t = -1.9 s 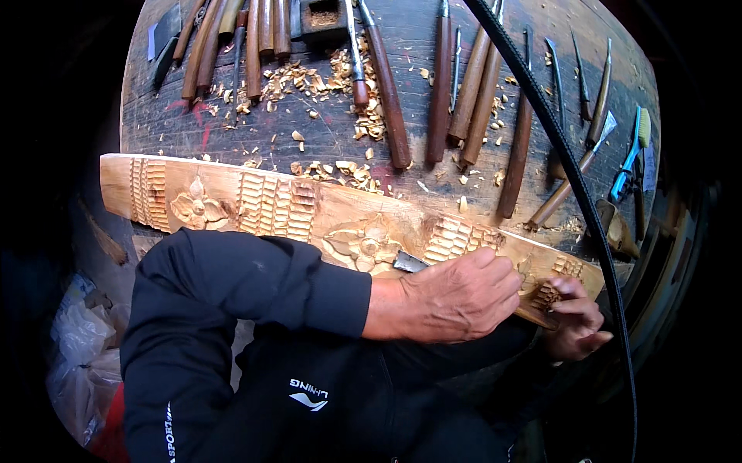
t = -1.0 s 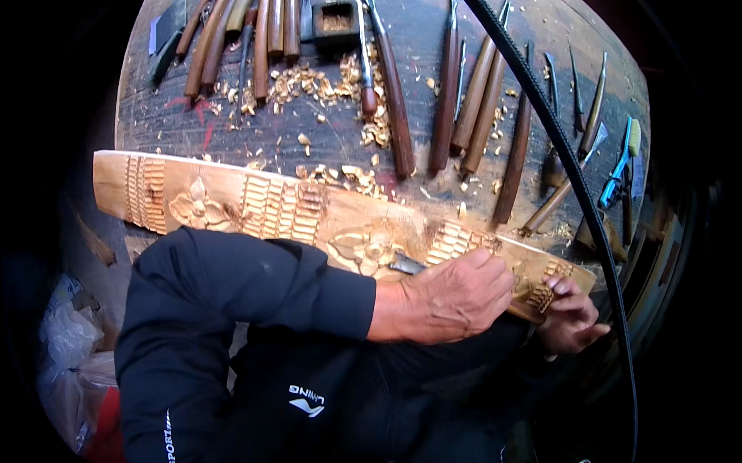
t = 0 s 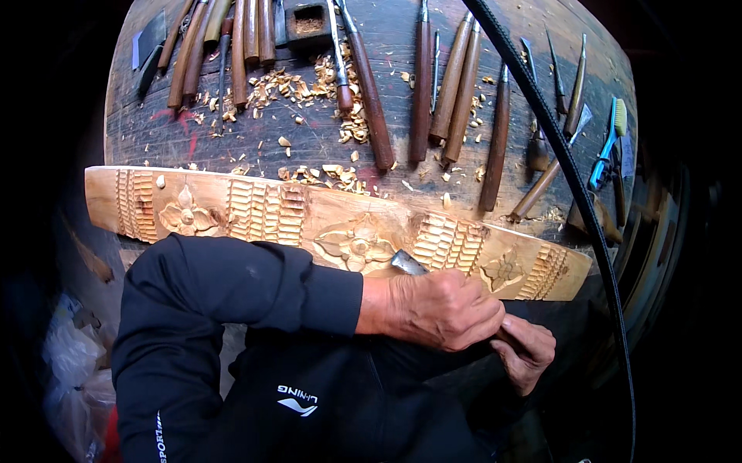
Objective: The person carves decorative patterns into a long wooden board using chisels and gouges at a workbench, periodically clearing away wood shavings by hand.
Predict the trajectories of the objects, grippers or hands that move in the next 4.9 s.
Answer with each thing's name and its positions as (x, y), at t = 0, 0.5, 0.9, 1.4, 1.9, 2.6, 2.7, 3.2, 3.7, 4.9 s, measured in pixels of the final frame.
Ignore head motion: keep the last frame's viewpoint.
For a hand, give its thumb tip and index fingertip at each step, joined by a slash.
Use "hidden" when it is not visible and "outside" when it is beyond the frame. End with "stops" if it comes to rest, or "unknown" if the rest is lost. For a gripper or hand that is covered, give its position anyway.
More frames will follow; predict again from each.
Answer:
wide flat chisel with wooden handle: (413, 266) (404, 273) (403, 269) (402, 270) (400, 270) stops
right hand: (487, 345)/(500, 321) (484, 335)/(494, 318) (485, 329)/(498, 315) (489, 323)/(497, 315) (483, 324)/(491, 317) (481, 322)/(488, 320) (482, 325)/(490, 323) (488, 326)/(494, 323) (478, 323)/(490, 321) (487, 325)/(494, 323)

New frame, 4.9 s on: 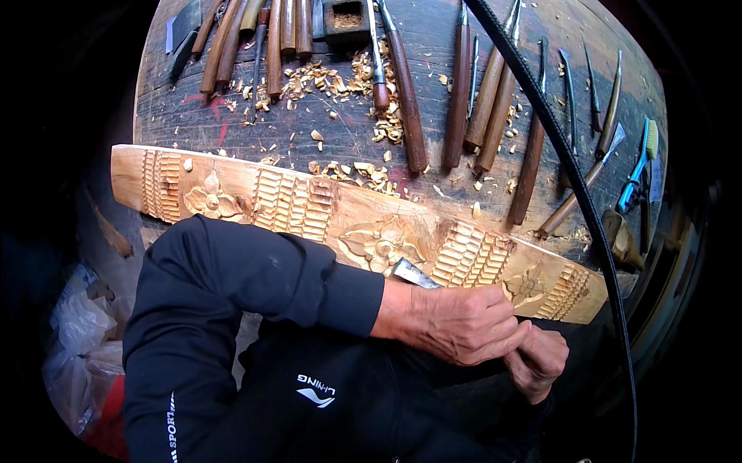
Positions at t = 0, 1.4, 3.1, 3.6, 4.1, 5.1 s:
wide flat chisel with wooden handle: (419, 277) (434, 280) (426, 265) stops
left hand: (491, 339)/(520, 319) (490, 349)/(517, 329) (516, 306)/(513, 289) (520, 304)/(518, 287) (517, 311)/(520, 292) (522, 325)/(551, 290)
right hand: (503, 341)/(510, 340) (501, 353)/(515, 343) (521, 311)/(529, 296) (525, 309)/(531, 292) (523, 322)/(534, 303) (532, 315)/(545, 310)

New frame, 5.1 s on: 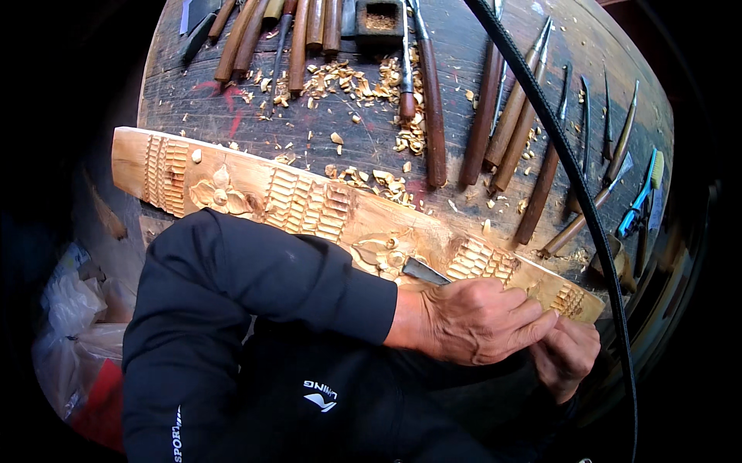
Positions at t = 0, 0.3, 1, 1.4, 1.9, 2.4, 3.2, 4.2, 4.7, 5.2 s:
wide flat chisel with wooden handle: (429, 274) (424, 277) (433, 290) (436, 287) (430, 281) (430, 279) (427, 277) (433, 280) (430, 278) (430, 275)
left hand: (518, 338)/(549, 308) (513, 344)/(547, 325) (487, 357)/(517, 342) (491, 353)/(518, 337) (502, 340)/(526, 322) (506, 345)/(529, 320) (506, 336)/(527, 312) (494, 349)/(518, 336) (499, 345)/(521, 330) (507, 333)/(528, 313)
right hand: (528, 329)/(541, 325) (527, 343)/(537, 339) (504, 353)/(514, 351) (505, 351)/(516, 347) (511, 339)/(519, 333) (515, 337)/(520, 337) (517, 330)/(523, 327) (499, 351)/(509, 346) (504, 341)/(514, 337) (516, 325)/(526, 321)

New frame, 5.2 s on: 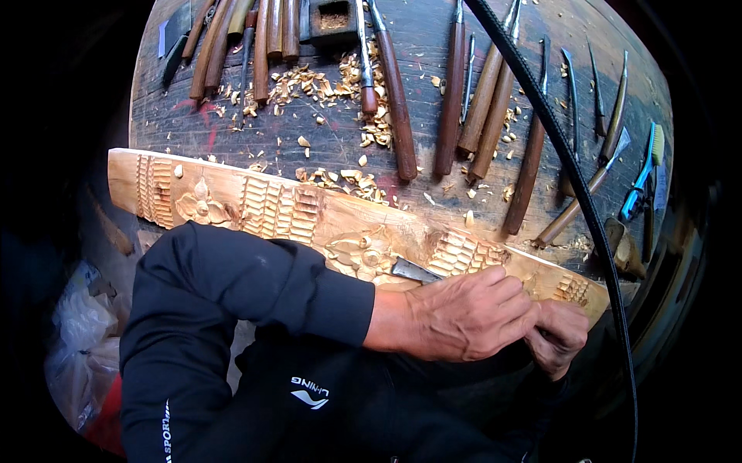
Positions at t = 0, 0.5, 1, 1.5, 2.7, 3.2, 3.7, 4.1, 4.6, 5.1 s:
left hand: (503, 331)/(524, 309) (500, 334)/(524, 310) (492, 351)/(518, 335) (502, 334)/(525, 313) (493, 359)/(518, 341) (492, 357)/(517, 341) (498, 344)/(523, 326) (500, 336)/(523, 315) (499, 350)/(525, 333) (504, 337)/(529, 312)
right hand: (515, 322)/(525, 318) (511, 326)/(522, 325) (505, 346)/(515, 344) (516, 325)/(524, 322) (507, 352)/(516, 345) (506, 352)/(516, 345) (510, 339)/(521, 331) (510, 331)/(517, 325) (512, 342)/(524, 336) (519, 328)/(530, 323)

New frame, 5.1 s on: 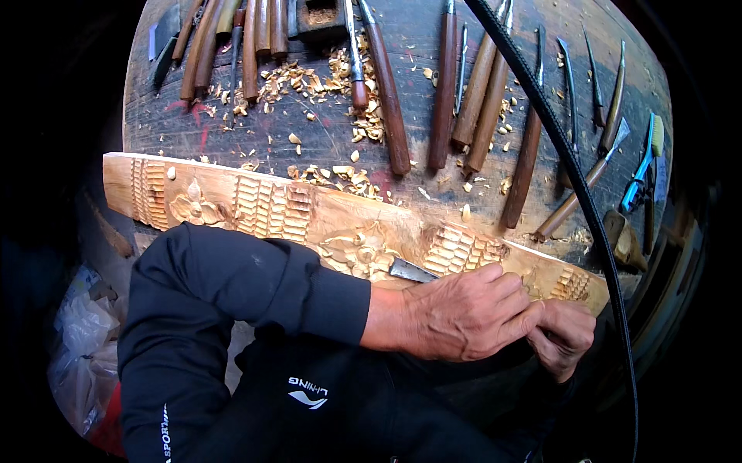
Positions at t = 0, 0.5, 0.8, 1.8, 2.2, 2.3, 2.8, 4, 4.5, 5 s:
left hand: (504, 333)/(529, 307) (509, 328)/(532, 297) (510, 326)/(532, 295) (497, 351)/(528, 332) (496, 346)/(525, 325) (496, 343)/(523, 322) (498, 338)/(525, 314) (502, 329)/(522, 302) (506, 339)/(528, 312) (501, 336)/(526, 310)
right hand: (520, 324)/(531, 318) (522, 315)/(534, 311) (518, 315)/(532, 308) (514, 341)/(521, 333) (514, 335)/(522, 330) (515, 334)/(521, 329) (512, 328)/(522, 325) (506, 320)/(520, 322) (516, 332)/(519, 332) (510, 332)/(515, 333)

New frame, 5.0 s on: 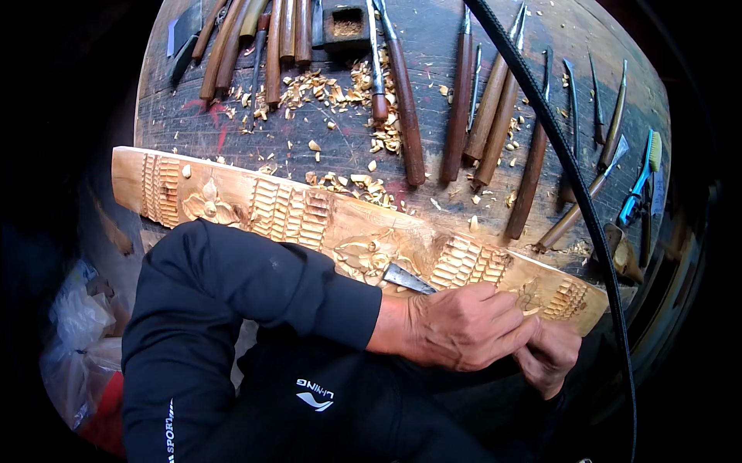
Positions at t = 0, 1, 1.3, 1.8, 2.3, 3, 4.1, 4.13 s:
wide flat chisel with wooden handle: (413, 281) (422, 281) (418, 278) (415, 275) (417, 275) (410, 307) (376, 343) (373, 342)
left hand: (501, 340)/(524, 315) (501, 345)/(528, 324) (500, 335)/(526, 311) (510, 331)/(529, 299) (511, 326)/(534, 297) (492, 367)/(521, 350) (437, 388)/(459, 374) (435, 388)/(458, 374)
right hand: (508, 337)/(514, 337) (509, 342)/(522, 336) (512, 326)/(521, 322) (516, 319)/(528, 310) (522, 313)/(536, 305) (504, 359)/(513, 357) (475, 393)/(481, 364) (479, 396)/(483, 363)

